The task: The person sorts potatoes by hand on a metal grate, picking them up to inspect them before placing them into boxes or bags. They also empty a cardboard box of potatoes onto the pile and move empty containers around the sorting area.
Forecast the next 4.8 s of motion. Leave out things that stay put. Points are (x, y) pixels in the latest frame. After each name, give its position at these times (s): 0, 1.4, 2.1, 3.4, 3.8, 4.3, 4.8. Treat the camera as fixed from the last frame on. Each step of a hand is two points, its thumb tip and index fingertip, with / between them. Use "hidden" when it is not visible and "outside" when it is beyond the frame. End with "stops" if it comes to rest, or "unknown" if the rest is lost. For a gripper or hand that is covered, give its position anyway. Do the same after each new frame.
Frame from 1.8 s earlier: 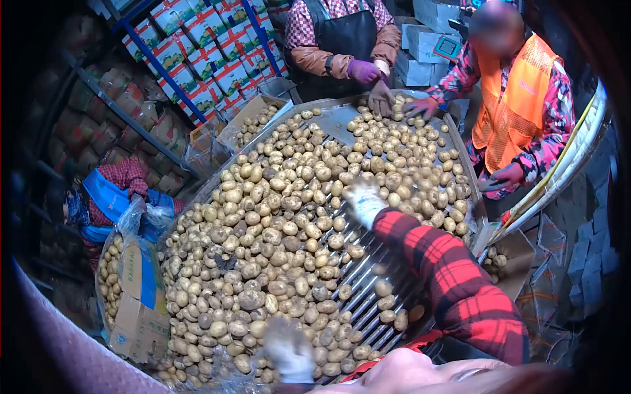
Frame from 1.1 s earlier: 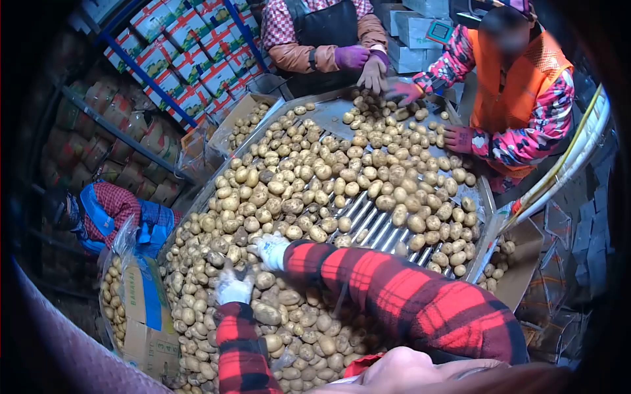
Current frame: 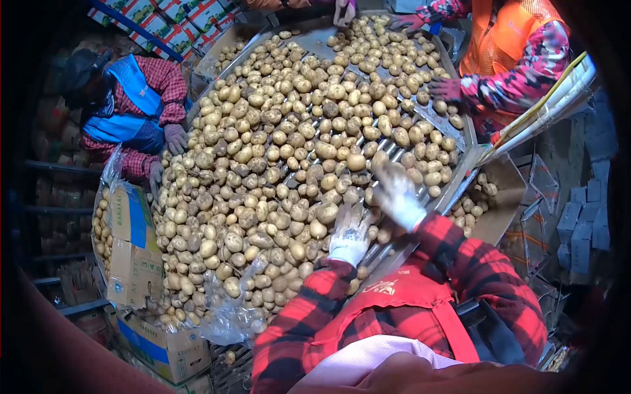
large dirt-speckled potato: hidden (376, 187) (370, 241) hidden hidden hidden hidden
round speckled potato: hidden (337, 217) (373, 264) hidden hidden hidden hidden
large pale oval potato: hidden hidden hidden hidden hidden (358, 235) (485, 207)
left hand: (367, 233)/(367, 212) (347, 223)/(330, 201) (349, 235)/(343, 232) (327, 282)/(325, 273) (330, 298)/(327, 287) (336, 273)/(335, 263) (330, 239)/(325, 226)
right hand: (377, 197)/(376, 175) (369, 197)/(364, 177) (375, 253)/(355, 241) (385, 232)/(376, 217) (364, 227)/(349, 219) (369, 231)/(352, 221) (485, 209)/(486, 201)

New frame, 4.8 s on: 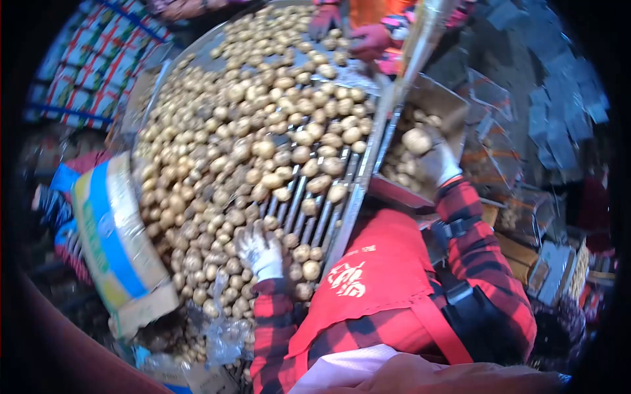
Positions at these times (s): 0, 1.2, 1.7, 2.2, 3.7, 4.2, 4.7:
cardboard banana box with blue stripe: (118, 246) (118, 246) (148, 180) (155, 173) (112, 338) stops
clear plastic box liner: hidden hidden hidden hidden (134, 248) (125, 295) (125, 295)
pale blemished potato: hidden (295, 154) (414, 150) hidden hidden hidden hidden
left hand: (270, 234)/(260, 224) (221, 295)/(231, 281) (191, 279)/(183, 264) (174, 263)/(170, 243) (166, 382)/(161, 371) (213, 302)/(195, 297) (165, 290)/(152, 287)
right hand: (418, 142)/(416, 134) (306, 157)/(291, 139) (410, 157)/(409, 143) (495, 141)/(500, 138) (166, 252)/(152, 231) (96, 296)/(90, 279) (297, 185)/(293, 174)

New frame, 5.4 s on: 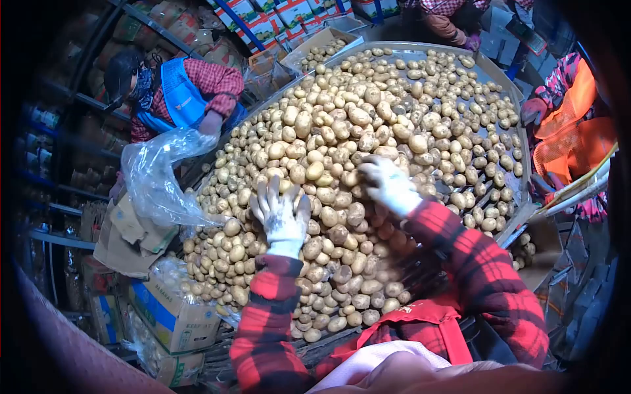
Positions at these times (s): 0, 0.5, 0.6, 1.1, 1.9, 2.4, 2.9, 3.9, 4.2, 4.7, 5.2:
large oblong potato: hidden (426, 186) (432, 206) (408, 238) (411, 271) (453, 268) (555, 298) hidden hidden hidden hidden
left hand: (306, 200)/(293, 183) (329, 131)/(318, 121) (337, 155)/(335, 138) (401, 220)/(409, 214) (406, 252)/(416, 250) (453, 248)/(459, 248) (437, 307)/(450, 287) (416, 293)/(422, 271) (417, 279)/(419, 263) (427, 249)/(434, 239) (426, 237)/(424, 222)
right hand: (368, 187)/(361, 169) (423, 192)/(421, 171) (439, 206)/(426, 195) (469, 224)/(467, 209) (444, 199)/(444, 180) (488, 262)/(486, 247) (551, 293)/(552, 290) (457, 205)/(458, 187) (424, 192)/(424, 191) (429, 152)/(425, 140) (436, 154)/(426, 150)

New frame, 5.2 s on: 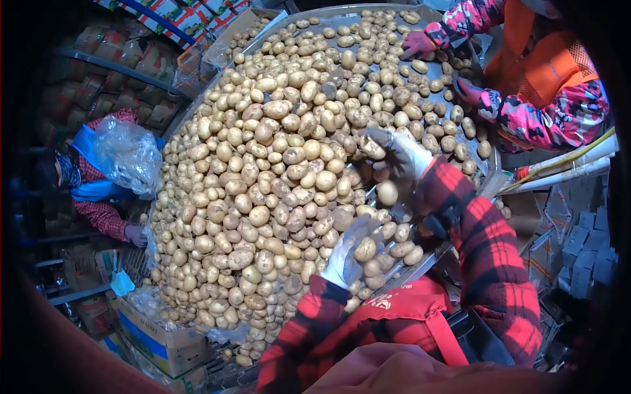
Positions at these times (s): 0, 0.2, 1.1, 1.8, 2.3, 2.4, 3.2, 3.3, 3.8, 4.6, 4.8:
yellow oval potato: (365, 249) (360, 239) (333, 246) (369, 274) (349, 291) (348, 291) (495, 278) (509, 279) hidden hidden hidden
mud-streaked oval potato: (372, 148) (377, 157) (333, 221) (376, 249) (379, 255) (379, 257) hidden hidden hidden hidden hidden
left hand: (370, 240)/(367, 221) (366, 230)/(366, 209) (350, 238)/(330, 209) (364, 254)/(360, 234) (345, 270)/(358, 266) (343, 269)/(358, 265) (380, 283)/(386, 265) (380, 278)/(387, 263) (363, 302)/(366, 291) (311, 209)/(307, 191) (313, 194)/(305, 173)
right hand: (371, 141)/(360, 135) (381, 146)/(359, 154) (353, 97)/(342, 87) (433, 251)/(438, 224) (380, 246)/(359, 257) (384, 247)/(359, 257) (496, 273)/(493, 265) (510, 271)/(506, 264) (363, 259)/(354, 240) (369, 223)/(369, 200) (357, 179)/(348, 149)

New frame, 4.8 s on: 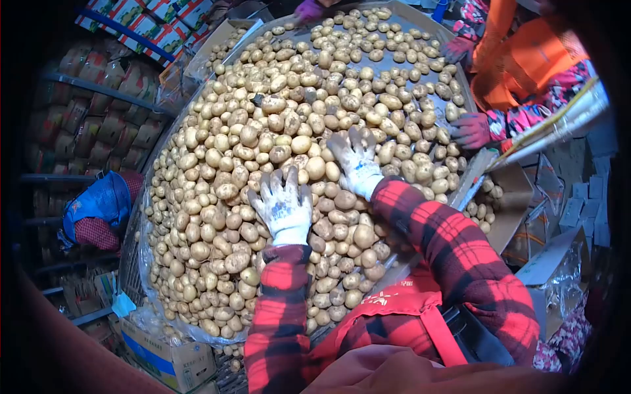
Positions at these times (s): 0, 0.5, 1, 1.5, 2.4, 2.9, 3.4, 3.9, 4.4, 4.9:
smooth yellow potato: hidden hidden hidden hidden (328, 163) (336, 151) (365, 150) (483, 203) hidden hidden
left hand: (302, 189)/(292, 170) (305, 193)/(297, 174) (336, 170)/(331, 152) (354, 206)/(348, 193) (353, 218)/(350, 206) (352, 219)/(350, 205) (352, 216)/(351, 200) (352, 213)/(351, 198) (389, 195)/(388, 183) (393, 208)/(391, 198)
right hand: (344, 171)/(331, 144) (347, 83)/(345, 69) (334, 129)/(335, 113) (393, 157)/(390, 136) (331, 168)/(331, 152) (341, 161)/(331, 157) (373, 165)/(363, 137) (479, 202)/(479, 187) (402, 132)/(396, 117) (376, 131)/(375, 116)

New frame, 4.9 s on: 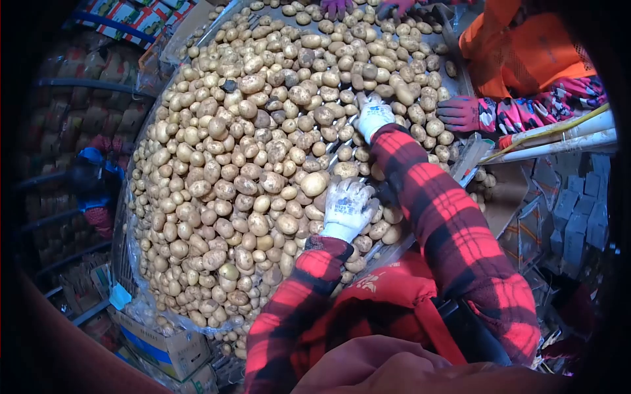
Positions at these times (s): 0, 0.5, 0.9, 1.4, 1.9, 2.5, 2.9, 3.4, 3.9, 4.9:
small yellow potato: hidden hidden hidden (324, 133) (319, 160) hidden hidden hidden hidden hidden
small round potato: hidden hidden hidden hidden hidden hidden hidden hidden (321, 267) (291, 268)
left hand: (373, 202)/(372, 192) (321, 141)/(313, 126) (329, 142)/(318, 124) (328, 137)/(318, 124) (278, 172)/(276, 155) (285, 235)/(297, 221) (295, 244)/(308, 250) (312, 254)/(320, 266) (315, 261)/(318, 238) (265, 268)/(280, 264)
right hand: (359, 115)/(360, 98) (348, 125)/(343, 111) (330, 120)/(335, 127) (325, 120)/(313, 124) (331, 158)/(312, 132) (322, 282)/(294, 272) (461, 257)/(457, 249) (378, 220)/(376, 200) (305, 197)/(305, 185) (271, 213)/(274, 201)

